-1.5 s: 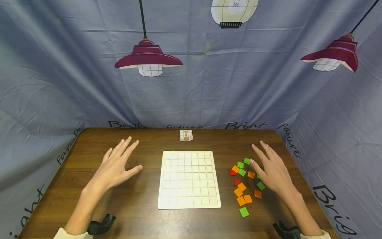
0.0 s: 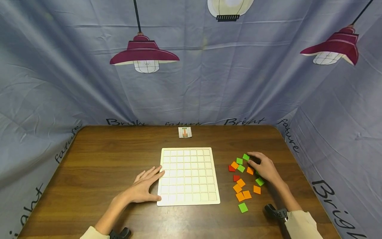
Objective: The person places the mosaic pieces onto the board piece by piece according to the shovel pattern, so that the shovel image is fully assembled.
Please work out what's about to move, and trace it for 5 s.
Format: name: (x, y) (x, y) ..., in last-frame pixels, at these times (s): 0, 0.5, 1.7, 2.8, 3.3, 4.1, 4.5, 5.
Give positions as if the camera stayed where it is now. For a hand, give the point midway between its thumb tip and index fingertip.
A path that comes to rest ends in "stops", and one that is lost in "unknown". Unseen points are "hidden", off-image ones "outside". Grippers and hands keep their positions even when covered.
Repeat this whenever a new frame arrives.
green square tile: (246, 157) (246, 157) (223, 150) (194, 152) stops
right hand: (252, 158) (250, 156) (226, 150) (195, 152) (194, 152) (205, 146) (226, 150) (243, 158)

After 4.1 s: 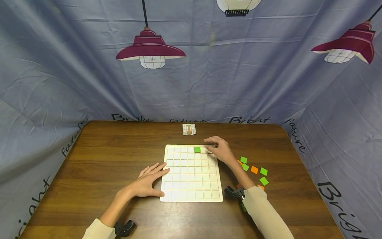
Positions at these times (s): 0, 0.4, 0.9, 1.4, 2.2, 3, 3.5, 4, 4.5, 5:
green square tile: (244, 159) (244, 159) (244, 159) (244, 158) (244, 157) (223, 147) (203, 145) (191, 147) stops
right hand: (209, 144) (230, 149) (248, 157) (247, 159) (248, 157) (227, 148) (206, 145) (193, 147) (193, 150) (192, 150)

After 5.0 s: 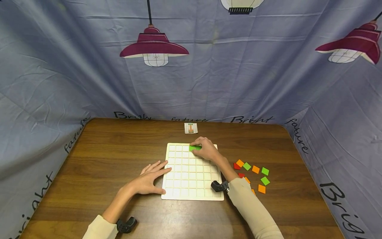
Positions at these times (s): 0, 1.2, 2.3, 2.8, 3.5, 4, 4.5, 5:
green square tile: (266, 171) (266, 171) (266, 171) (266, 171) (266, 170) (266, 170) (258, 160) (235, 151)
right hand: (194, 149) (221, 145) (271, 166) (269, 169) (268, 171) (270, 170) (261, 160) (237, 151)

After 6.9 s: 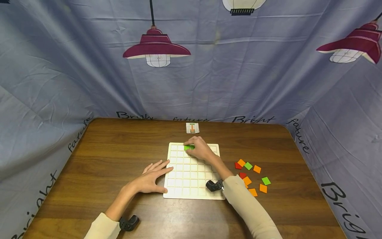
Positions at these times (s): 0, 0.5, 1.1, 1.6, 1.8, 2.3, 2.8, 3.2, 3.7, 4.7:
orange square tile: (257, 169) (257, 169) (257, 169) (257, 169) (257, 169) (257, 169) (257, 169) (258, 168) (250, 162) (209, 151)
right hand: (188, 148) (198, 148) (220, 151) (248, 159) (256, 163) (260, 168) (260, 169) (260, 168) (253, 162) (210, 152)

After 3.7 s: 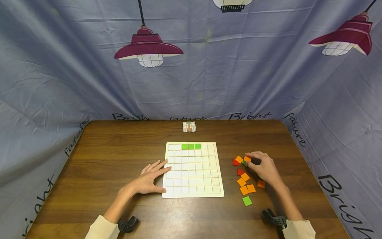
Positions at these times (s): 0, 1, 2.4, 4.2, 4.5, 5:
orange square tile: (247, 159) (206, 149) (191, 152) stops
right hand: (250, 159) (207, 150) (193, 154) (244, 159) (245, 160) (243, 157)

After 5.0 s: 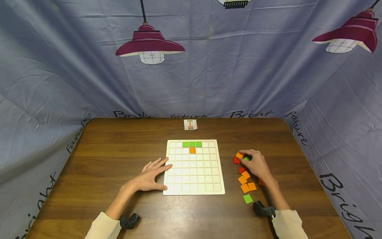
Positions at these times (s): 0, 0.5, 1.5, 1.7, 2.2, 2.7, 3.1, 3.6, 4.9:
orange square tile: (239, 155) (224, 149) (193, 156) stops
right hand: (244, 156) (228, 150) (197, 157) (196, 157) (196, 158) (207, 157) (226, 158) (246, 167) (252, 177)

